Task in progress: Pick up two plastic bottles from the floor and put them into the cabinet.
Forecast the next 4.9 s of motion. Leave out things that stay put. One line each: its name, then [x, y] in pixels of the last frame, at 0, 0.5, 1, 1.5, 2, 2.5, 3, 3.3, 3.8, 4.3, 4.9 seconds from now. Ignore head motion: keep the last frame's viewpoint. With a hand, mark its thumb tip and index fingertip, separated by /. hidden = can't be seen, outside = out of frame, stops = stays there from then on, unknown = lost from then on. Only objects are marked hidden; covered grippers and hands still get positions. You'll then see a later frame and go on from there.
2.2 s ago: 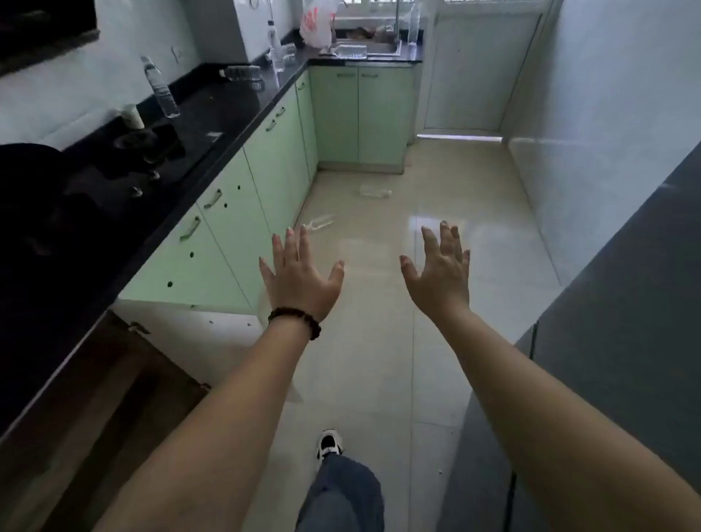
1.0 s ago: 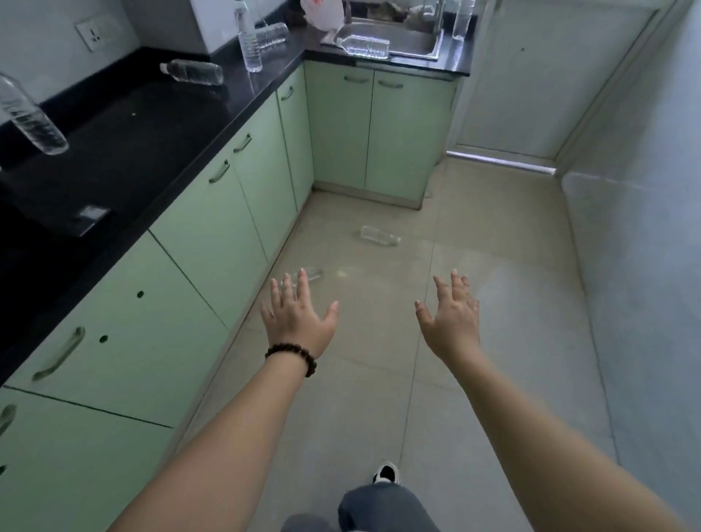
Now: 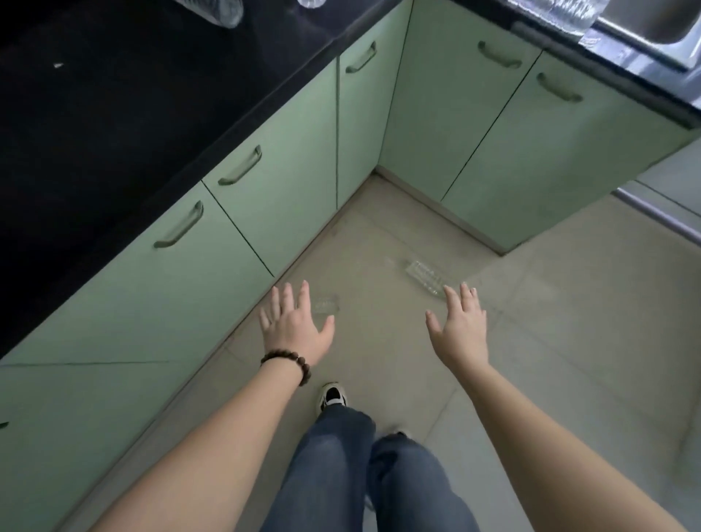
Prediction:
clear plastic bottle with white cap: [319, 306] [319, 306] [311, 306] [349, 294] [349, 289] [349, 289] [341, 269] [331, 272] [261, 384] outside outside
clear plastic bottle with white cap: [430, 280] [430, 280] [423, 276] [395, 283] [391, 284] [388, 279] [388, 256] [395, 231] [338, 279] outside outside
left hand: [329, 313]/[301, 277] [351, 303]/[333, 287] [343, 305]/[330, 291] [358, 319]/[363, 307] [366, 290]/[337, 290] [358, 291]/[342, 291] [357, 266]/[330, 268] [354, 263]/[324, 276] [285, 358]/[247, 400] outside outside
right hand: [430, 310]/[449, 285] [418, 281]/[427, 267] [414, 281]/[424, 261] [395, 291]/[378, 285] [376, 283]/[403, 271] [382, 285]/[399, 268] [378, 268]/[400, 232] [382, 249]/[410, 190] [329, 312]/[328, 220] outside outside

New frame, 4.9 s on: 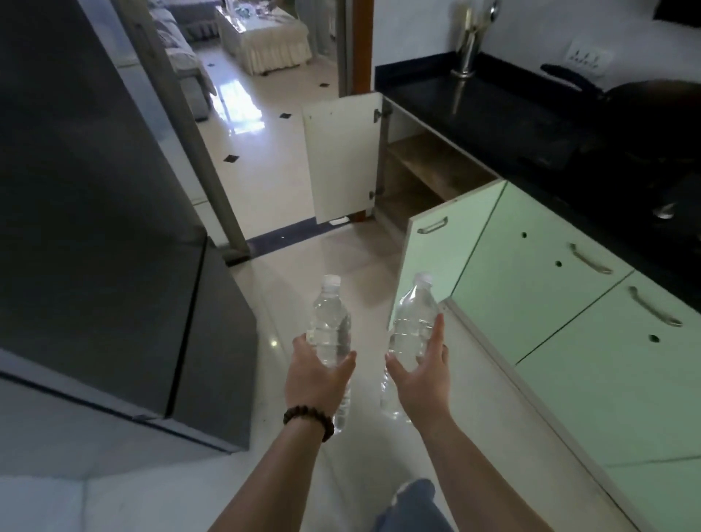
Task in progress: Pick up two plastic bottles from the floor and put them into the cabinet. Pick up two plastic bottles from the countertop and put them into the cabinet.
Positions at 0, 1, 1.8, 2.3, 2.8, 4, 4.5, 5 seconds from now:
clear plastic bottle with white cap: [331, 349] [361, 157] [419, 175] [457, 187] [456, 186] hidden hidden hidden
clear plastic bottle with white cap: [410, 346] [401, 163] [439, 187] [468, 199] [468, 196] hidden hidden hidden
left hand: [355, 352]/[320, 340] [372, 160]/[361, 154] [421, 180]/[423, 176] [460, 190]/[454, 188] [457, 191]/[456, 179] [417, 146]/[445, 136] [473, 212]/[513, 200] [620, 311]/[665, 288]
right hand: [386, 353]/[441, 311] [389, 164]/[422, 153] [431, 182]/[451, 186] [464, 195]/[472, 197] [462, 191]/[471, 197] [416, 171]/[433, 180] [452, 258]/[474, 281] [611, 389]/[661, 435]

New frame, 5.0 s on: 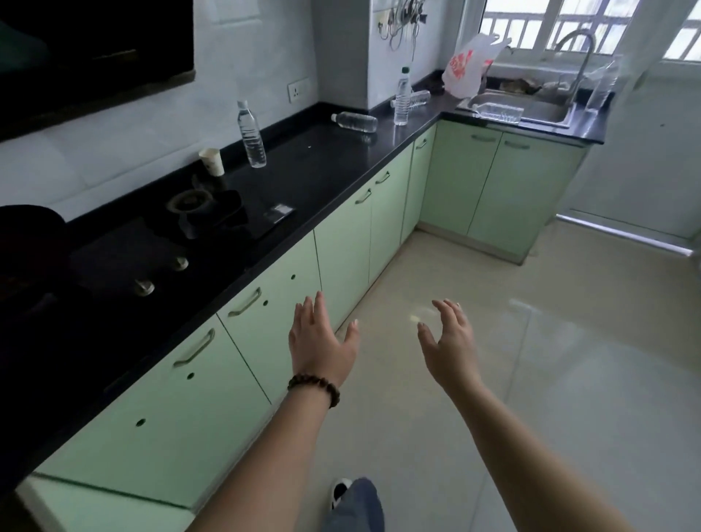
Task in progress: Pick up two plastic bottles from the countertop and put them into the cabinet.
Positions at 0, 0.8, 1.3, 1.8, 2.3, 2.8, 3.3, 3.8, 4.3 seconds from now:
ribbed clear bottle with white cap: [251, 136] [251, 136] [251, 136] [248, 136] [295, 119] [332, 124] [337, 135] [342, 150] [412, 255]
clear plastic bottle with white cap: [356, 122] [356, 122] [356, 122] [356, 122] [356, 122] [353, 119] [353, 131] [345, 141] [371, 214]
left hand: [352, 319]/[316, 292] [302, 155]/[275, 147] [285, 133]/[262, 133] [261, 129]/[241, 131] [305, 113]/[292, 110] [339, 113]/[329, 119] [341, 122]/[333, 130] [343, 131]/[335, 147] [398, 233]/[405, 256]
right hand: [421, 324]/[435, 301] [354, 153]/[360, 142] [322, 130]/[321, 123] [315, 132]/[312, 125] [339, 117]/[339, 110] [353, 119]/[353, 108] [351, 126]/[347, 112] [345, 135]/[334, 122] [380, 211]/[349, 193]

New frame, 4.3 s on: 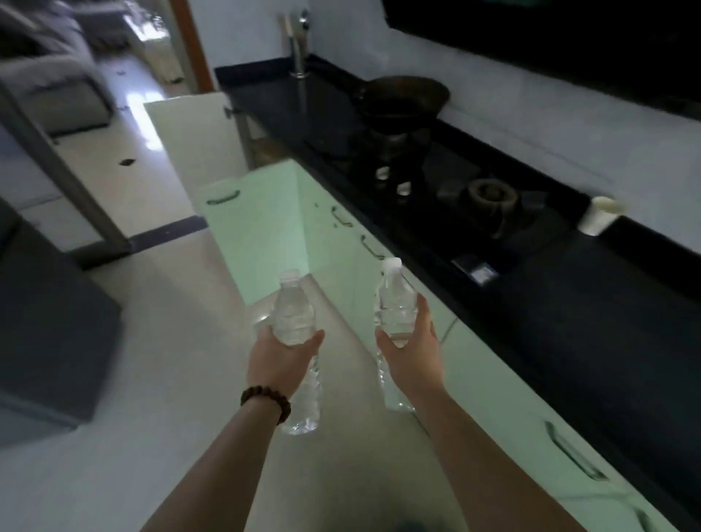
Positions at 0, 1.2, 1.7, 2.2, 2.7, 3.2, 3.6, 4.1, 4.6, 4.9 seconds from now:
ribbed clear bottle with white cap: [296, 353] [83, 208] [103, 153] [160, 135] [199, 128] [247, 149] [271, 148] [271, 151] [276, 152] [279, 148]
clear plastic bottle with white cap: [396, 335] [143, 198] [140, 158] [183, 145] [215, 139] [258, 157] [280, 154] [278, 155] [279, 155] [284, 153]
left hand: [319, 329]/[287, 330] [102, 196]/[82, 204] [118, 144]/[114, 154] [172, 128]/[174, 138] [211, 129]/[210, 135] [256, 148]/[255, 151] [277, 144]/[276, 147] [273, 148]/[281, 145] [274, 169]/[284, 152] [277, 166]/[287, 147]
right hand: [378, 328]/[420, 292] [125, 195]/[151, 173] [130, 154]/[158, 142] [179, 142]/[203, 137] [215, 138]/[236, 138] [257, 157]/[270, 155] [278, 149]/[289, 151] [278, 152]/[286, 150] [277, 165]/[284, 154] [280, 164]/[289, 151]

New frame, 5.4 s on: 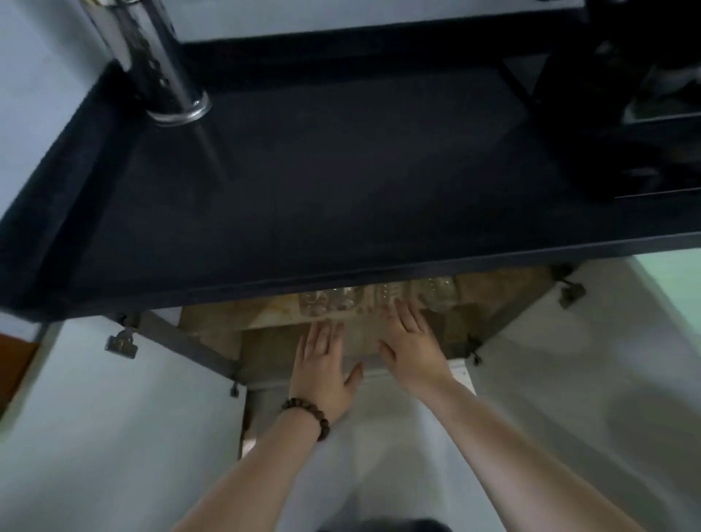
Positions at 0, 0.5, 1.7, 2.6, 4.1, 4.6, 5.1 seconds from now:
left hand: [362, 357]/[339, 316] outside/[533, 416] unknown
right hand: [381, 336]/[388, 297] outside/[675, 496] unknown

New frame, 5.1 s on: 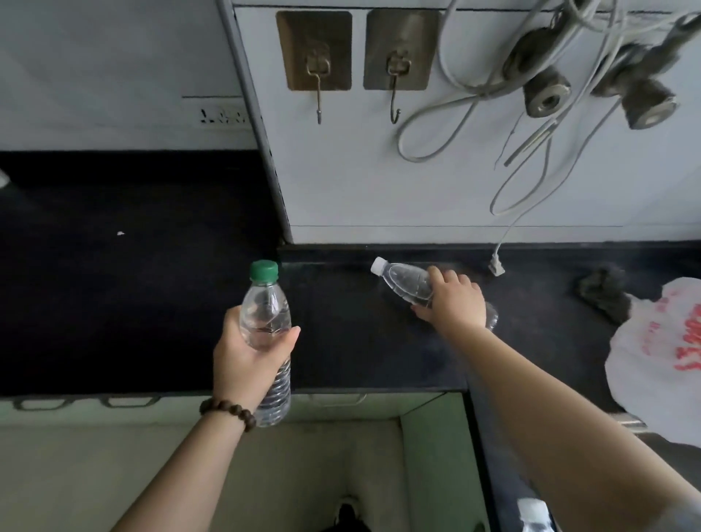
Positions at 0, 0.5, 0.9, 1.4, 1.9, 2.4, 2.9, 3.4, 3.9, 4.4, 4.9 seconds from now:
clear plastic bottle with green cap: [266, 343] [16, 511] outside outside hidden hidden outside outside outside outside outside
clear plastic bottle with white cap: [433, 293] [220, 391] outside outside outside outside outside outside outside outside outside
left hand: [297, 332]/[266, 315] [48, 472]/outside outside unknown
right hand: [415, 306]/[432, 273] [189, 422]/[224, 368] outside outside outside outside outside outside outside outside outside

